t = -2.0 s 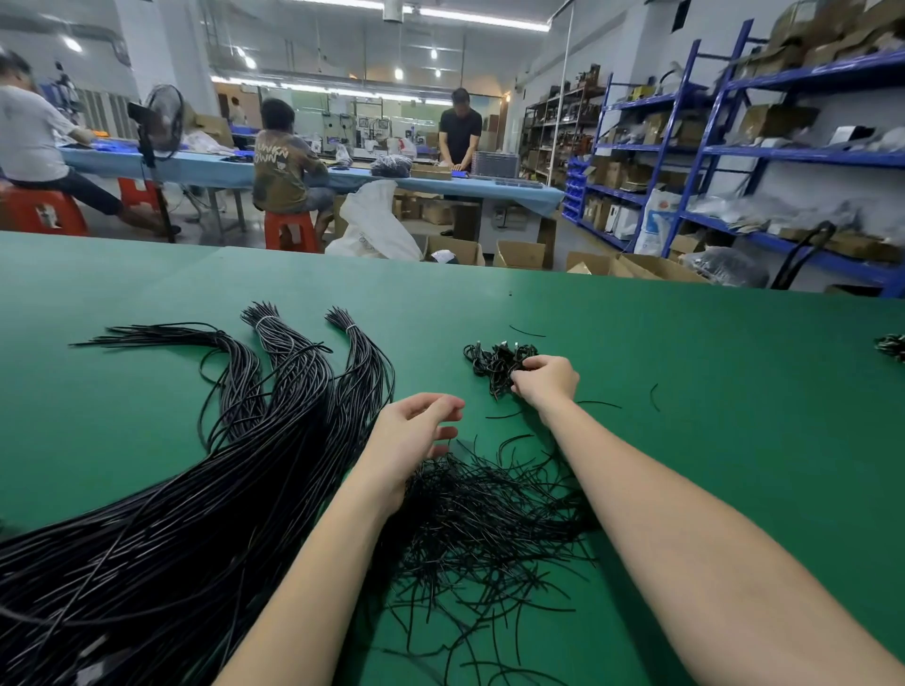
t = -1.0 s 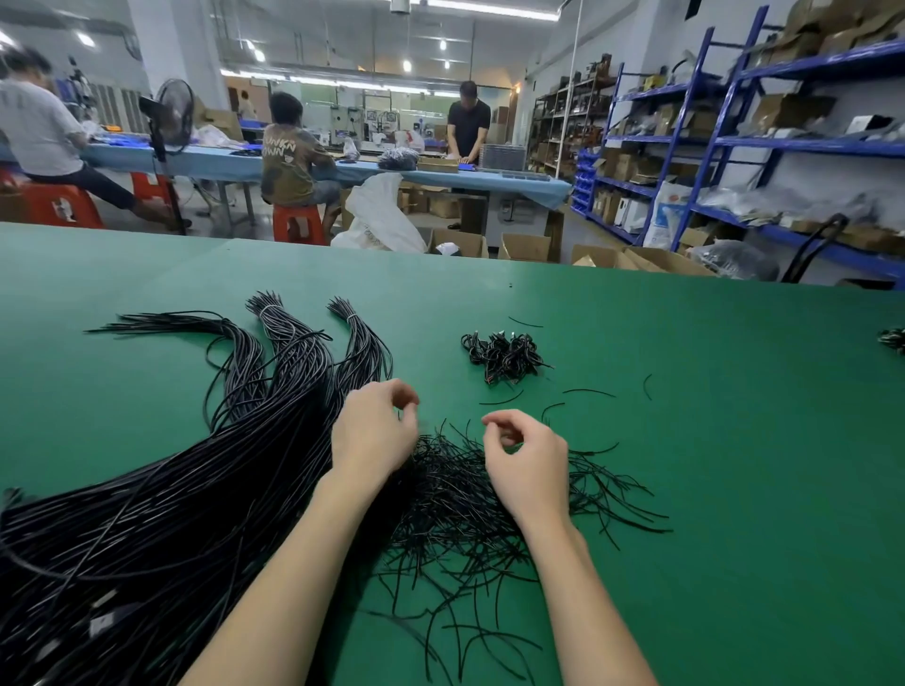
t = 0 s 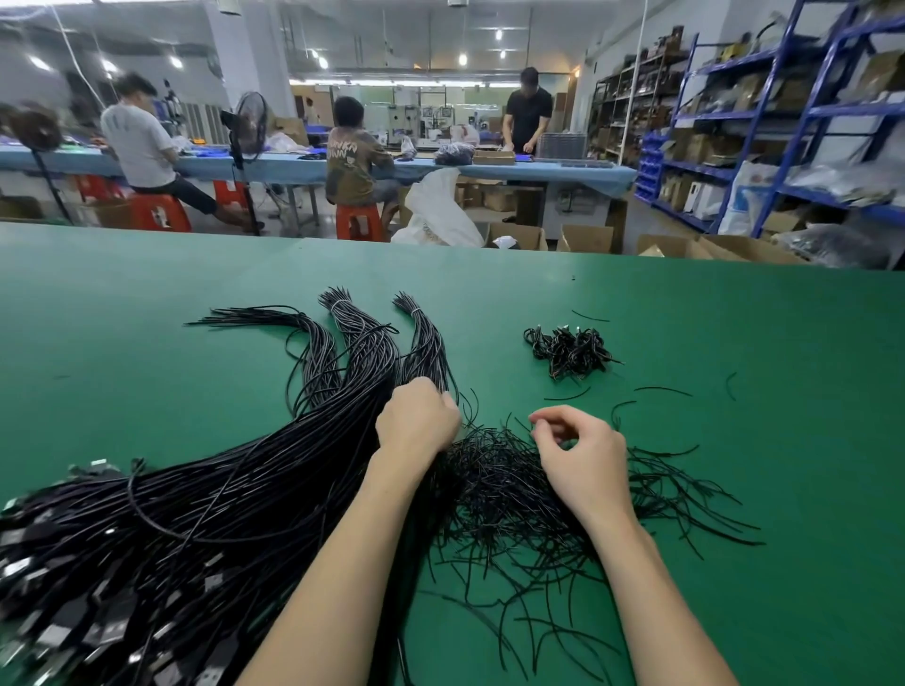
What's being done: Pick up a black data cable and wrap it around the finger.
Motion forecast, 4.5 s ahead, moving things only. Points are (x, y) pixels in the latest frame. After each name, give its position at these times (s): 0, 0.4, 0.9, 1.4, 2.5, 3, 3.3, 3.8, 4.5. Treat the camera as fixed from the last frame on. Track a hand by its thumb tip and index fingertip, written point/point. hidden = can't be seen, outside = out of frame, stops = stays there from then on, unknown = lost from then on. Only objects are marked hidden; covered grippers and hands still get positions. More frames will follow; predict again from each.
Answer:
black USB data cable: (451, 385) (456, 404) (477, 411) (587, 407) (607, 367) (514, 417) (513, 419) (514, 429) (507, 380)
left hand: (441, 388)/(432, 405) (458, 371)/(462, 378) (452, 414)/(453, 387) (437, 423)/(442, 389) (569, 337)/(574, 357) (482, 328)/(522, 321) (488, 316)/(538, 314) (555, 401)/(589, 439) (495, 322)/(548, 319)
right hand: (540, 425)/(528, 423) (448, 420)/(454, 405) (473, 398)/(468, 395) (540, 371)/(524, 375) (626, 359)/(623, 356) (552, 404)/(587, 424) (511, 431)/(505, 441) (559, 401)/(563, 384) (525, 422)/(531, 477)

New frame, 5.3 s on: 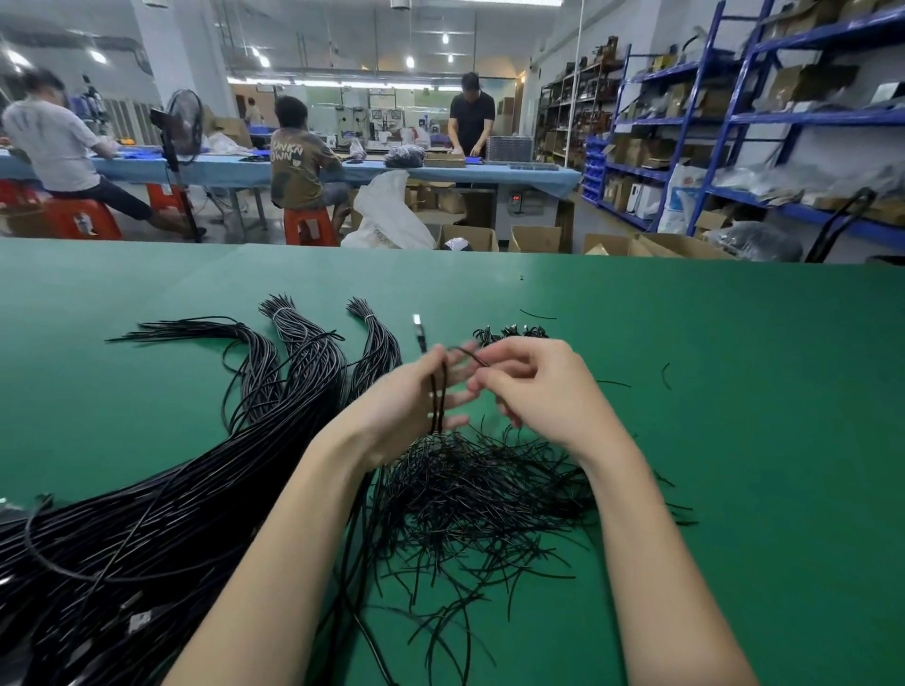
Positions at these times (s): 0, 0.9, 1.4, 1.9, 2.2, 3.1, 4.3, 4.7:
black USB data cable: (440, 390) (475, 442) (466, 390) (470, 396) (475, 401) (496, 423) (528, 429) (472, 382)
left hand: (443, 344)/(480, 350) (499, 402)/(537, 428) (467, 346)/(504, 362) (488, 366)/(503, 375) (498, 382)/(520, 392) (528, 398)/(550, 421) (551, 420)/(538, 422) (481, 366)/(486, 367)
right hand: (480, 367)/(467, 368) (520, 385)/(516, 399) (476, 399)/(481, 392) (485, 401)/(485, 401) (509, 348)/(517, 351) (482, 354)/(516, 391) (539, 351)/(544, 395) (490, 376)/(490, 422)

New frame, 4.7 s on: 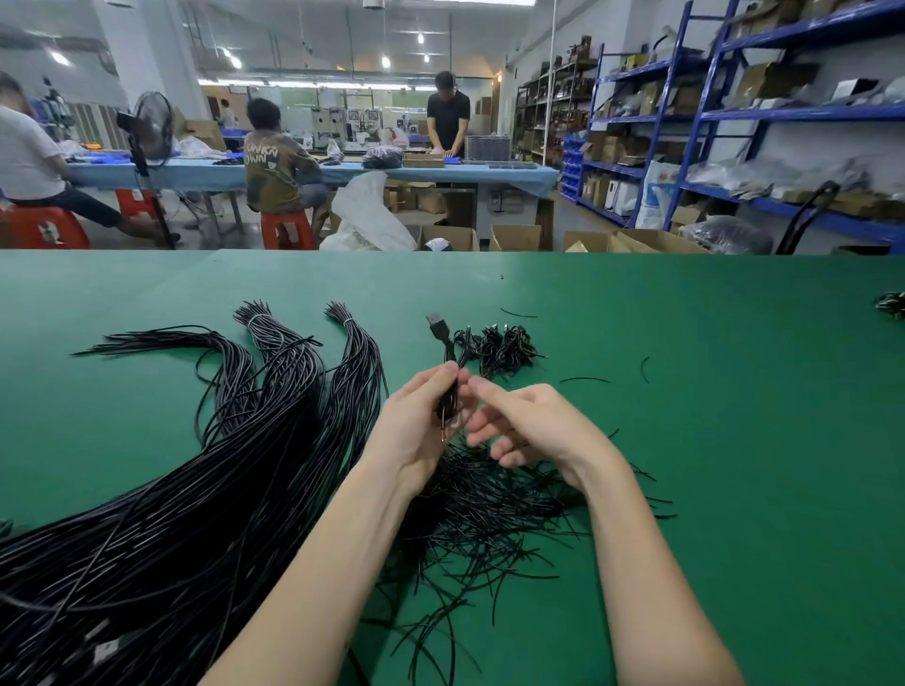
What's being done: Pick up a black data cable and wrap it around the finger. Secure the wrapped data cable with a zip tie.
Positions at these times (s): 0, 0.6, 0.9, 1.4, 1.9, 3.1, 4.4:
black USB data cable: (450, 385) (444, 383) (442, 382) (422, 371) (439, 376) (460, 371) (466, 380)
thin black tie: hidden hidden hidden (468, 445) (498, 363) (464, 367) (462, 365)
left hand: (459, 368)/(464, 369) (453, 364)/(455, 364) (449, 368)/(452, 368) (432, 361)/(434, 364) (447, 366)/(452, 368) (461, 368)/(462, 367) (469, 370)/(482, 370)
right hand: (468, 379)/(469, 425) (441, 436)/(451, 447) (440, 442)/(446, 459) (470, 460)/(472, 460) (509, 358)/(514, 356) (468, 357)/(467, 365) (476, 374)/(476, 377)

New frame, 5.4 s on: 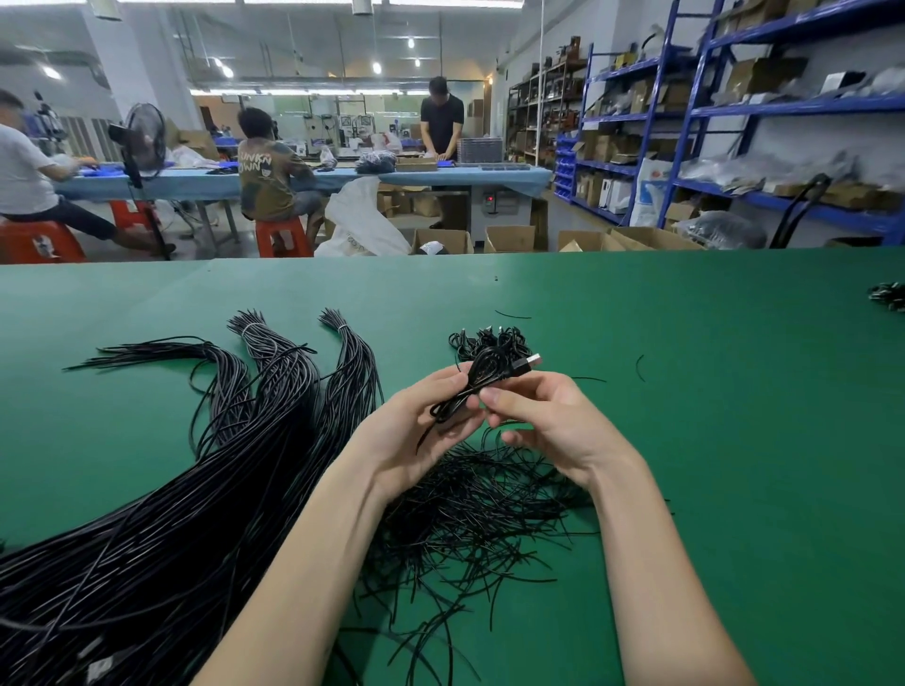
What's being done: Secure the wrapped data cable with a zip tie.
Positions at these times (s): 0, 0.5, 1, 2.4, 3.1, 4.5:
black USB data cable: (475, 385) (486, 443) (491, 453) (475, 398) (470, 386) (483, 379)
thin black tie: (478, 388) (489, 442) (483, 443) (481, 390) (472, 383) (488, 374)
left hand: (470, 382)/(483, 372) (491, 447)/(484, 445) (470, 456)/(476, 459) (475, 395)/(481, 397) (475, 385)/(480, 403) (457, 382)/(464, 372)
right hand: (481, 395)/(474, 394) (494, 450)/(494, 444) (484, 433)/(479, 445) (491, 395)/(485, 395) (479, 387)/(476, 388) (492, 372)/(493, 375)

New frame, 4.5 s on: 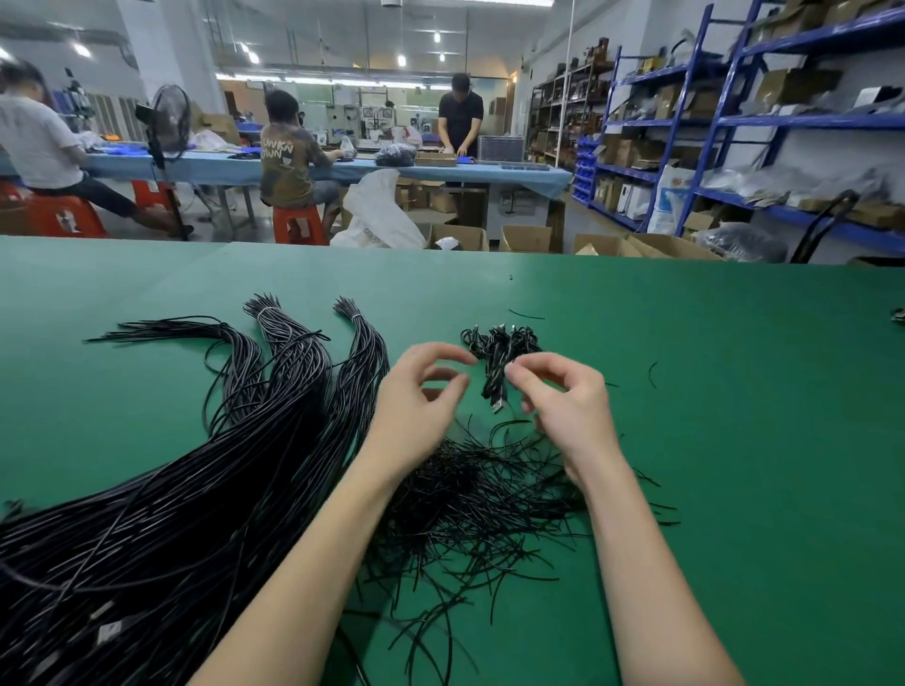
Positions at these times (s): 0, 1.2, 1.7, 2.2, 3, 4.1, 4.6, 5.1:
black USB data cable: (496, 375) (483, 399) (492, 413) (479, 409) (482, 407) (480, 399) (474, 403) (480, 409)
thin black tie: (502, 371) (491, 397) (501, 419) (484, 410) (487, 405) (488, 399) (481, 398) (487, 410)
left hand: (471, 376)/(479, 367) (489, 400)/(494, 403) (500, 416)/(503, 405) (487, 408)/(491, 419) (489, 405)/(495, 410) (488, 399)/(491, 400) (482, 395)/(487, 401) (488, 403)/(489, 411)
right hand: (506, 369)/(507, 371) (492, 402)/(492, 401) (499, 425)/(495, 429) (489, 412)/(491, 413) (495, 406)/(487, 412) (494, 403)/(494, 409) (486, 402)/(485, 407) (483, 416)/(480, 431)

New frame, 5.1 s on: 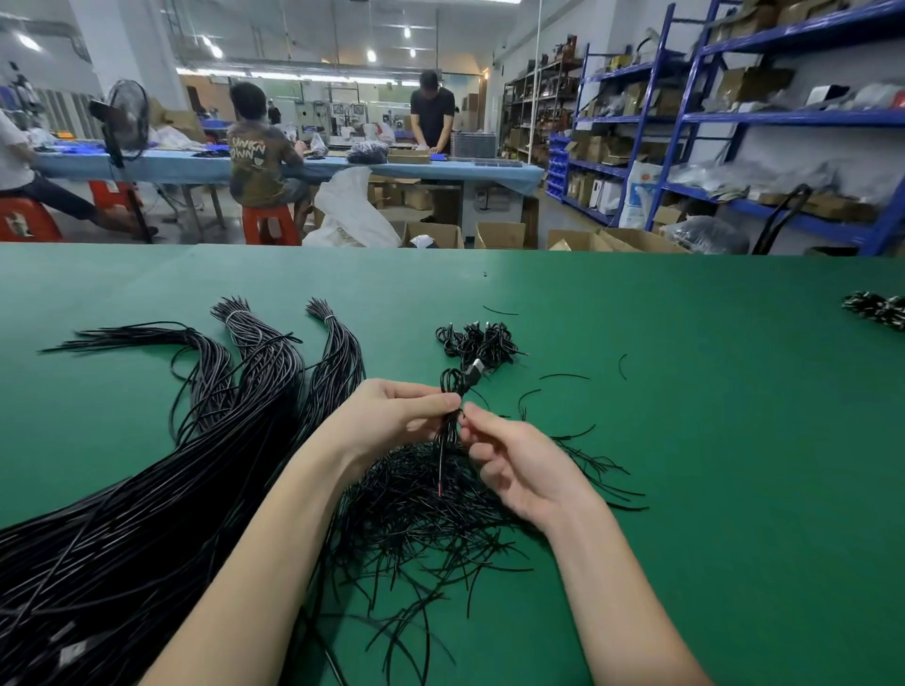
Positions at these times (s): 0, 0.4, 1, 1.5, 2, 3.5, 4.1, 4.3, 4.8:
black USB data cable: (452, 406) (447, 409) (451, 405) (456, 391) (444, 385) (428, 356) (428, 358) (437, 352) (431, 358)
thin black tie: (460, 407) (456, 405) (459, 402) (463, 392) (447, 388) hidden hidden hidden hidden
left hand: (460, 400)/(462, 408) (455, 405)/(460, 409) (456, 401)/(466, 406) (459, 388)/(459, 387) (444, 384)/(442, 373) (415, 381)/(416, 379) (421, 391)/(425, 390) (420, 391)/(425, 391) (406, 397)/(406, 401)
right hand: (456, 413)/(453, 428) (463, 404)/(465, 415) (463, 408)/(466, 401) (466, 398)/(465, 402) (453, 405)/(455, 392) (441, 365)/(463, 350) (427, 396)/(438, 382) (423, 391)/(441, 368) (441, 390)/(434, 389)

